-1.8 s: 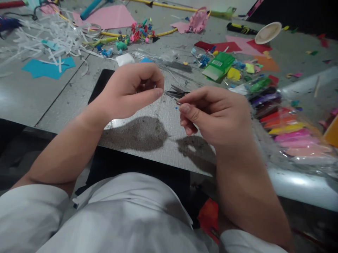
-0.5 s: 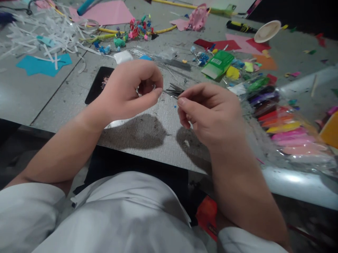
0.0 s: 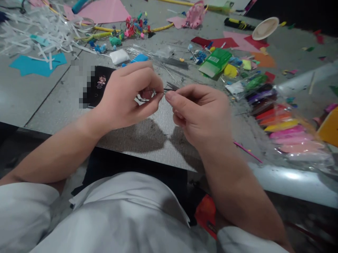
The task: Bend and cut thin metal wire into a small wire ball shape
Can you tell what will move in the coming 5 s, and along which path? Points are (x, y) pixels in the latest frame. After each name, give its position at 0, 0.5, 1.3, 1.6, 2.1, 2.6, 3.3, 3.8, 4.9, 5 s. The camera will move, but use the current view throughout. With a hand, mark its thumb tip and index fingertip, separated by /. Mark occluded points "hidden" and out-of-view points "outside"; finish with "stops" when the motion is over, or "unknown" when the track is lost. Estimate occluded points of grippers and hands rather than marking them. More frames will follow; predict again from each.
thin looped metal wire: (152, 94) (150, 92) (160, 83) (159, 82) (159, 84) (161, 88) (153, 97) (154, 101) (155, 95) (155, 95)
left hand: (162, 92)/(154, 95) (165, 97)/(159, 95) (164, 80)/(157, 91) (166, 83)/(156, 88) (159, 95)/(147, 87) (161, 99)/(154, 91) (177, 82)/(161, 94) (176, 84)/(163, 98) (172, 96)/(161, 89) (172, 101)/(160, 93)
right hand: (151, 89)/(170, 103) (147, 83)/(171, 102) (188, 90)/(196, 83) (190, 86)/(196, 85) (187, 100)/(201, 93) (180, 112)/(189, 103) (178, 96)/(185, 105) (176, 95)/(175, 99) (178, 89)/(174, 105) (177, 86)/(174, 103)

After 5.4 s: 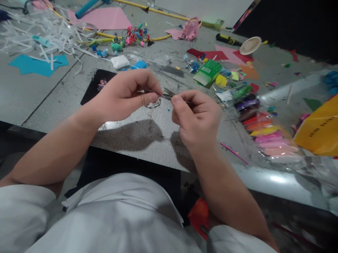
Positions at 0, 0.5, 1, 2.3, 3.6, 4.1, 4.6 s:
thin looped metal wire: (154, 100) (153, 99) (147, 93) (148, 107) (149, 100) (149, 99) (148, 90)
left hand: (168, 102)/(153, 96) (153, 106)/(150, 103) (152, 83)/(140, 78) (168, 96)/(148, 104) (160, 111)/(143, 107) (156, 103)/(146, 101) (152, 96)/(143, 94)
right hand: (166, 90)/(172, 104) (155, 94)/(168, 107) (187, 86)/(181, 96) (171, 105)/(158, 103) (162, 114)/(153, 114) (161, 112)/(153, 111) (190, 96)/(184, 99)

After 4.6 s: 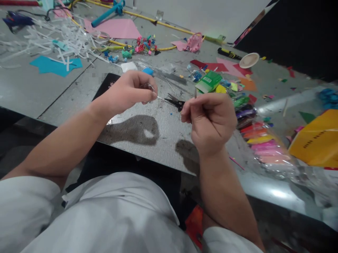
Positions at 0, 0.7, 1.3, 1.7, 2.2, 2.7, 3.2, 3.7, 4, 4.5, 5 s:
left hand: (157, 99)/(150, 97) (166, 104)/(149, 102) (158, 97)/(150, 96) (161, 94)/(149, 96) (158, 102)/(150, 100) (160, 97)/(151, 97) (158, 95)/(150, 95) (154, 100)/(153, 100) (152, 96)/(152, 97) (155, 100)/(153, 100) (150, 101)/(152, 102)
right hand: (192, 101)/(187, 104) (160, 125)/(172, 123) (164, 109)/(170, 112) (158, 109)/(172, 112) (161, 109)/(173, 113) (164, 111)/(173, 114) (162, 105)/(173, 111) (163, 106)/(171, 113) (162, 105)/(173, 113) (162, 108)/(170, 117) (162, 101)/(172, 113)

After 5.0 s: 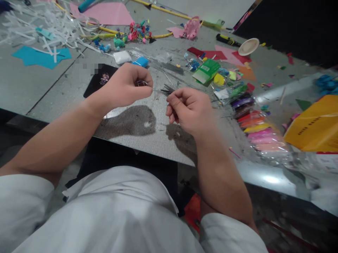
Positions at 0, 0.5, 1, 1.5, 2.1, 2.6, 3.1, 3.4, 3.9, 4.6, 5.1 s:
thin looped metal wire: (147, 85) (149, 86) (149, 85) (147, 90) (146, 91) (147, 93) (148, 92) (148, 92) (147, 90) (146, 85) (146, 81)
left hand: (145, 92)/(147, 92) (147, 91)/(146, 94) (149, 91)/(145, 93) (150, 93)/(143, 93) (151, 94)/(141, 96) (151, 96)/(142, 97) (144, 99)/(142, 101) (145, 97)/(145, 99) (150, 97)/(147, 96) (153, 93)/(149, 93) (158, 90)/(151, 88)
right hand: (157, 90)/(168, 104) (157, 87)/(168, 102) (157, 91)/(167, 103) (155, 92)/(166, 102) (156, 93)/(169, 103) (155, 105)/(167, 109) (162, 106)/(167, 115) (161, 106)/(167, 112) (161, 106)/(168, 111) (161, 96)/(162, 101) (162, 95)/(164, 103)

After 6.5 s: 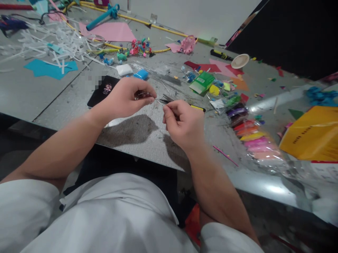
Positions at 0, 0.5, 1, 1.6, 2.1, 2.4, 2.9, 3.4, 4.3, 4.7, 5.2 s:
thin looped metal wire: (146, 95) (147, 98) (147, 98) (148, 99) (147, 100) (149, 102) (149, 101) (149, 102) (148, 108) (148, 109) (147, 117)
left hand: (155, 102)/(151, 102) (150, 103)/(149, 103) (150, 102)/(148, 104) (150, 103)/(149, 105) (152, 104)/(150, 106) (156, 106)/(151, 107) (158, 100)/(151, 103) (164, 92)/(150, 101) (157, 115)/(153, 110) (156, 116)/(155, 111) (156, 123)/(151, 118)
right hand: (162, 109)/(164, 115) (159, 106)/(164, 112) (161, 107)/(164, 113) (166, 109)/(162, 113) (165, 112)/(162, 117) (165, 111)/(163, 114) (163, 102)/(165, 111) (159, 101)/(165, 106) (156, 108)/(164, 113) (155, 109)/(165, 114) (153, 122)/(162, 125)

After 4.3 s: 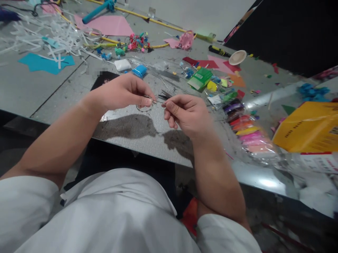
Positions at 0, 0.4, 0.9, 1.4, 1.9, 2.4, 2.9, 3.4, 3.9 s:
thin looped metal wire: (147, 103) (148, 104) (146, 112) (148, 110) (147, 111) (149, 112) (149, 101) (151, 94) (153, 96)
left hand: (156, 109)/(152, 105) (156, 110)/(155, 106) (155, 117)/(150, 113) (158, 112)/(154, 107) (157, 115)/(155, 110) (156, 113)/(154, 111) (156, 109)/(154, 107) (155, 98)/(152, 99) (154, 96)/(150, 95)
right hand: (155, 101)/(163, 108) (155, 103)/(164, 109) (153, 116)/(161, 120) (156, 109)/(166, 113) (151, 108)/(165, 114) (153, 109)/(163, 114) (155, 107)/(164, 110) (164, 91)/(167, 98) (176, 95)/(172, 89)

